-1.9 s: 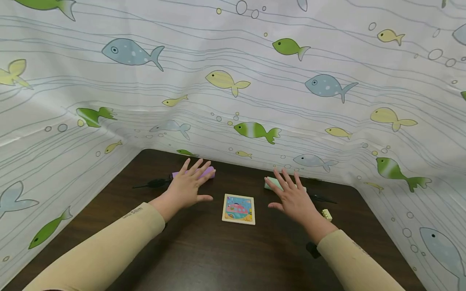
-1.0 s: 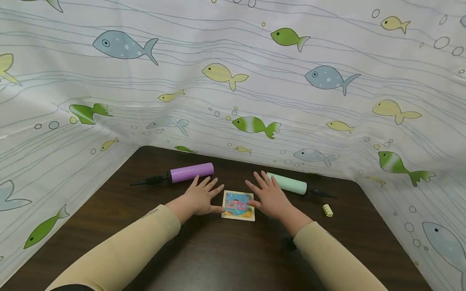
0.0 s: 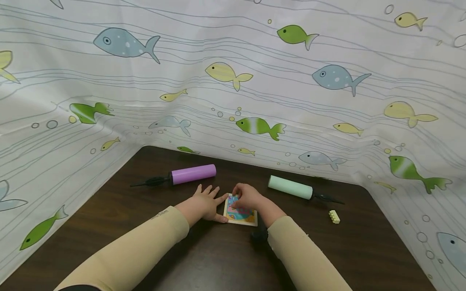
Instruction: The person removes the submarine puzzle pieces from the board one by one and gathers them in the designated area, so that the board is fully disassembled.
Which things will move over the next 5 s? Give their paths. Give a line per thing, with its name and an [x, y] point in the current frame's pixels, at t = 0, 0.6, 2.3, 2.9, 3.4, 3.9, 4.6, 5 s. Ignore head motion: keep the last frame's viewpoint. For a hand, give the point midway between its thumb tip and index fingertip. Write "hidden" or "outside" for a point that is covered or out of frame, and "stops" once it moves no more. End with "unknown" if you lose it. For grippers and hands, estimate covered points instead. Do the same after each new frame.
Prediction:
light blue corner puzzle piece: [232, 200] [232, 200] [232, 200] [232, 200] [232, 200] [233, 199] [235, 198] [262, 202]
right hand: [228, 203] [227, 203] [228, 204] [227, 203] [227, 203] [228, 201] [235, 194] [261, 199]

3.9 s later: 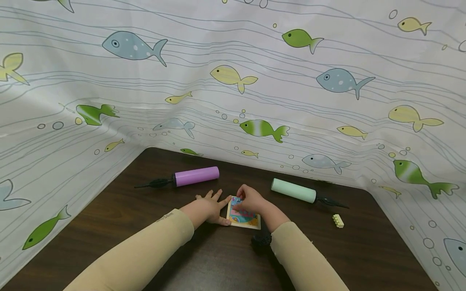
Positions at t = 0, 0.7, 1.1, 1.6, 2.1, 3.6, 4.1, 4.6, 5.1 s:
light blue corner puzzle piece: [237, 201] [239, 200] [266, 204] [273, 210] stops
right hand: [232, 203] [238, 197] [265, 201] [273, 207] [260, 203] [235, 207] [239, 203] [239, 201] [244, 197]

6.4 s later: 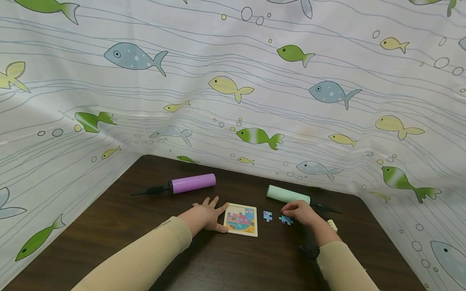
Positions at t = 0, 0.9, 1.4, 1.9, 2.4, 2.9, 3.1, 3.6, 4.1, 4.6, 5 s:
blue corner puzzle piece: [250, 213] [250, 213] [250, 213] [249, 212] [250, 210] [252, 208] [259, 208] [292, 213] [306, 223] stops
right hand: [280, 214] [246, 213] [243, 217] [243, 217] [247, 209] [250, 205] [257, 203] [290, 209] [306, 218] [295, 212] [268, 203]

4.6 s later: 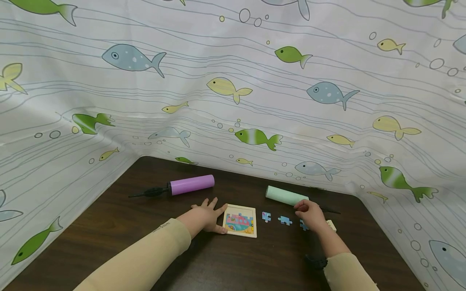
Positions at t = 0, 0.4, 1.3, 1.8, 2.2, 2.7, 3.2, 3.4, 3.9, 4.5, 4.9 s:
pink and blue edge puzzle piece: [232, 219] [232, 219] [232, 219] [232, 219] [233, 217] [246, 213] [270, 230] [268, 233] stops
right hand: [293, 212] [267, 204] [230, 218] [230, 218] [231, 216] [245, 212] [269, 227] [268, 229] [252, 220] [237, 221] [237, 220]

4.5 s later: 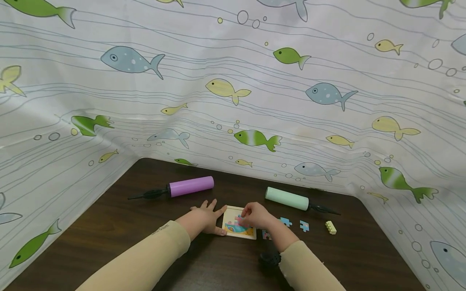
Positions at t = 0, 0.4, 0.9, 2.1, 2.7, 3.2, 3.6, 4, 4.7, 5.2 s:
pink puzzle piece: [239, 221] [239, 221] [239, 221] [239, 221] [241, 219] [240, 218] [240, 219] [241, 218] [258, 215] [289, 229]
right hand: [237, 222] [237, 221] [238, 219] [237, 219] [237, 218] [238, 220] [236, 219] [236, 217] [256, 213] [287, 228]

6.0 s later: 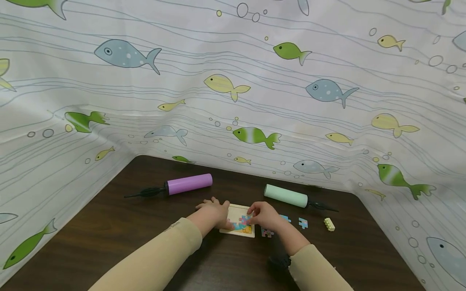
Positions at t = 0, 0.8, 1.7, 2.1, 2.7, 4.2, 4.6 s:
blue, pink and yellow puzzle piece: [245, 221] [246, 220] [250, 217] [292, 229] [306, 239] stops
right hand: [245, 221] [243, 224] [250, 214] [288, 227] [298, 230] [225, 227] [225, 225]

